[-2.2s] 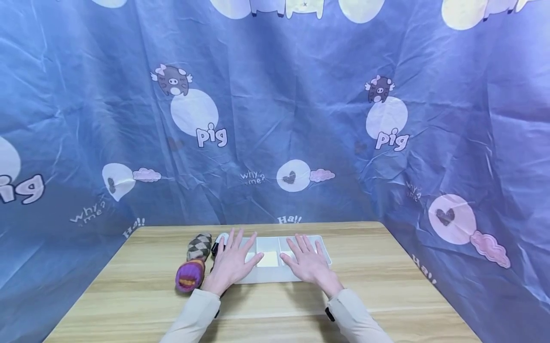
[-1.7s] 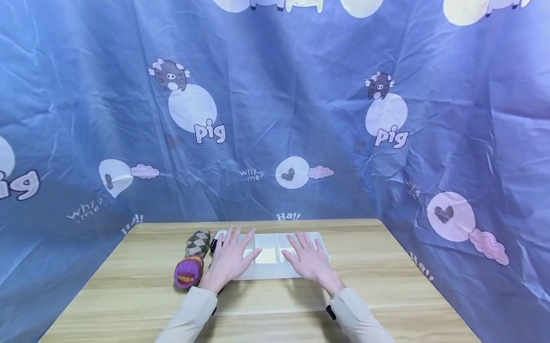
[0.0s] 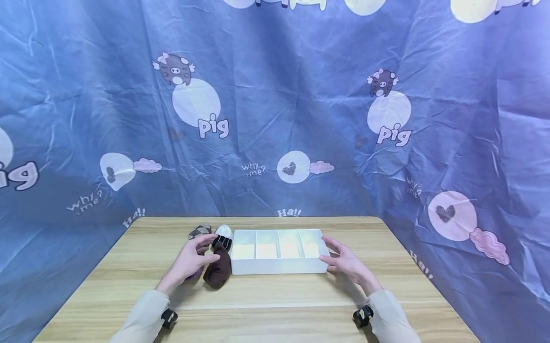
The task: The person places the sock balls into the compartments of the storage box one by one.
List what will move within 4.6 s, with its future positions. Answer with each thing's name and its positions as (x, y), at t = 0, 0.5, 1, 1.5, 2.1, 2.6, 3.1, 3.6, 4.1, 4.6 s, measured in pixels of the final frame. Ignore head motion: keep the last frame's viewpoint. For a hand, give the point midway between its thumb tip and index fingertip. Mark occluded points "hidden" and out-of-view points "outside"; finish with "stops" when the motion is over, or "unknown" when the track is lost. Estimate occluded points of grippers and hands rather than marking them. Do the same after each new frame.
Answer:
purple and orange sock ball: (193, 274) (193, 274) (193, 274) (190, 266) (191, 265) (190, 265) (191, 259) (194, 252) (202, 243) (218, 240)
left hand: (221, 247) (207, 249) (199, 256) (197, 259) (198, 261) (198, 260) (198, 255) (200, 248) (208, 238) (220, 236)

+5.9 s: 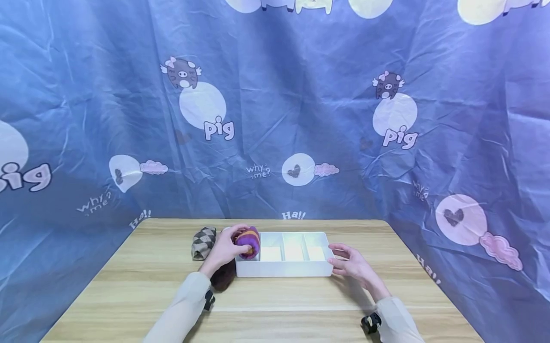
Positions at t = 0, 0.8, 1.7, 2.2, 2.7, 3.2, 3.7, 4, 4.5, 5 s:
left hand: (254, 240) (257, 241) (251, 242) (237, 248) (232, 259) (231, 263) (233, 267) (234, 269) (234, 274) (229, 270)

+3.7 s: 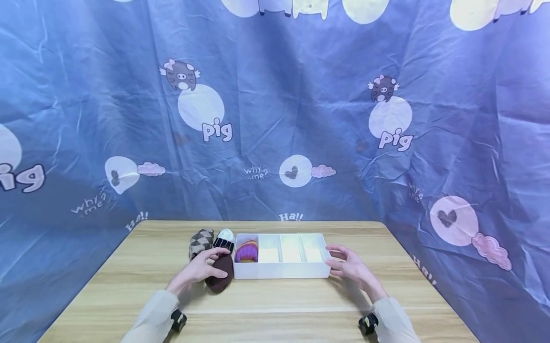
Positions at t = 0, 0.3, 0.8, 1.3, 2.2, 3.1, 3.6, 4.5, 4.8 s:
dark brown sock ball: (220, 272) (220, 272) (221, 274) (217, 271) (225, 247) (257, 243) (267, 243) (270, 245) (270, 248)
left hand: (231, 268) (231, 270) (232, 275) (227, 271) (232, 242) (264, 238) (275, 239) (279, 243) (278, 244)

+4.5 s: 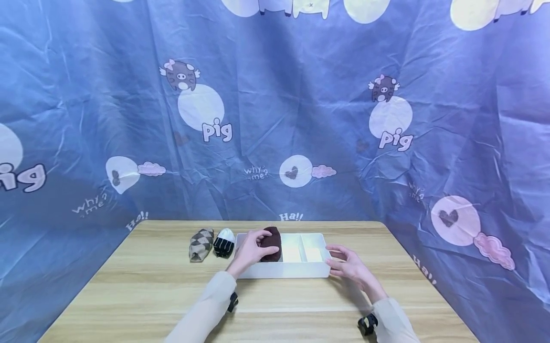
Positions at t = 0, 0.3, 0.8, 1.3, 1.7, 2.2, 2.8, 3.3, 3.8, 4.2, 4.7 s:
left hand: (279, 244) (278, 245) (269, 241) (254, 239) (238, 238) (220, 236) (207, 232) (208, 233) (210, 239) (210, 244) (209, 245)

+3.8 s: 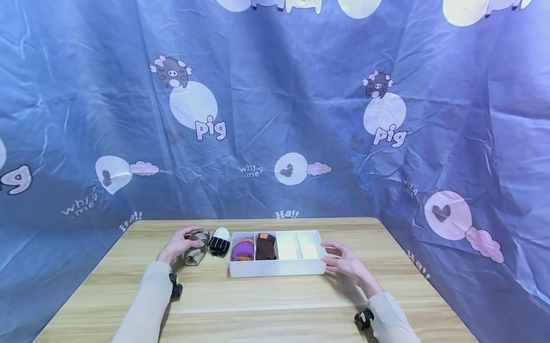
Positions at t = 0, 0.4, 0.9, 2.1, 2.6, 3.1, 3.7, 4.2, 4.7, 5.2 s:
grey argyle sock ball: (196, 248) (196, 249) (198, 251) (218, 233) (232, 234) (249, 234) (267, 236) (282, 240) (288, 242) (290, 245)
left hand: (205, 238) (205, 243) (204, 244) (221, 226) (238, 226) (253, 226) (272, 227) (286, 232) (293, 234) (296, 238)

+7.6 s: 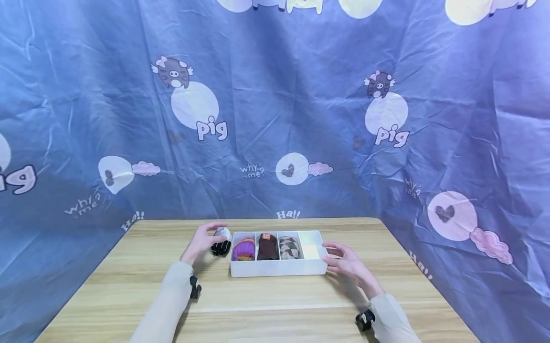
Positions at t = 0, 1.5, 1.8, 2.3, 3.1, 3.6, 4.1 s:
black and white sock ball: (221, 242) (220, 243) (221, 233) (233, 229) (261, 232) (277, 234) (294, 236)
left hand: (229, 233) (226, 240) (227, 230) (239, 225) (268, 231) (285, 233) (302, 233)

